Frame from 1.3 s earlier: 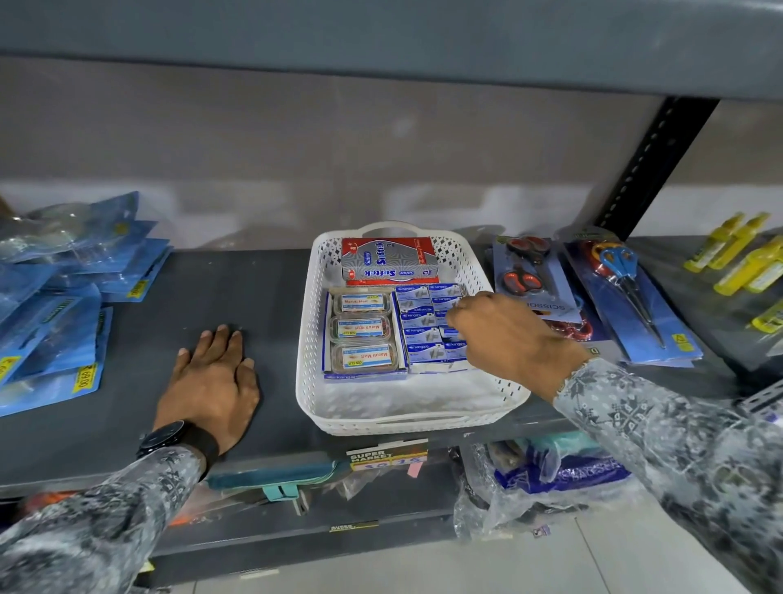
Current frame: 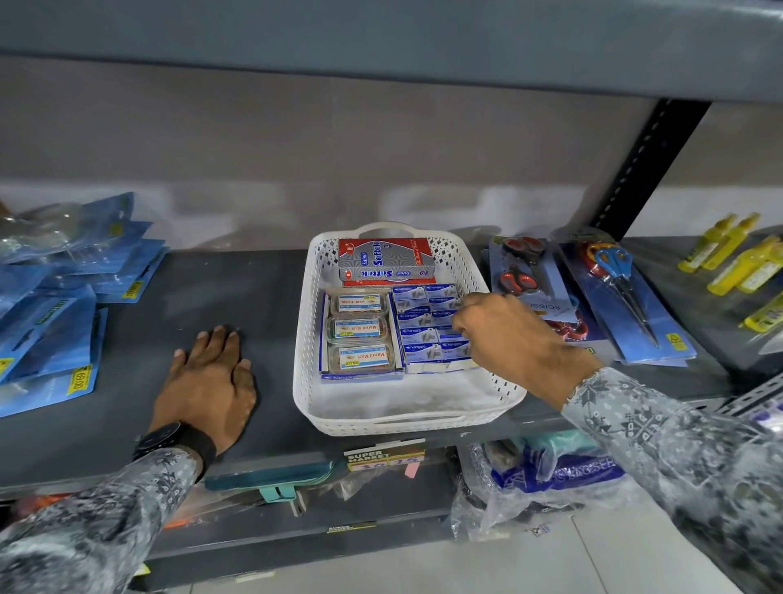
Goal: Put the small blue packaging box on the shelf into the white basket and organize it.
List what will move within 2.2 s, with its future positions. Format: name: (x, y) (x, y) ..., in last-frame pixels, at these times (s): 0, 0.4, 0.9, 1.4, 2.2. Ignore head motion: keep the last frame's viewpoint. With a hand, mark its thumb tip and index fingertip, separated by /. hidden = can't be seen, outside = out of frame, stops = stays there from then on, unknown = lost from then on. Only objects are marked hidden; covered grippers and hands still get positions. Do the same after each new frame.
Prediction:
right hand: (480, 337)/(466, 333) (473, 327)/(462, 322) (470, 325)/(458, 325) (478, 332)/(456, 326) (476, 353)/(453, 348)

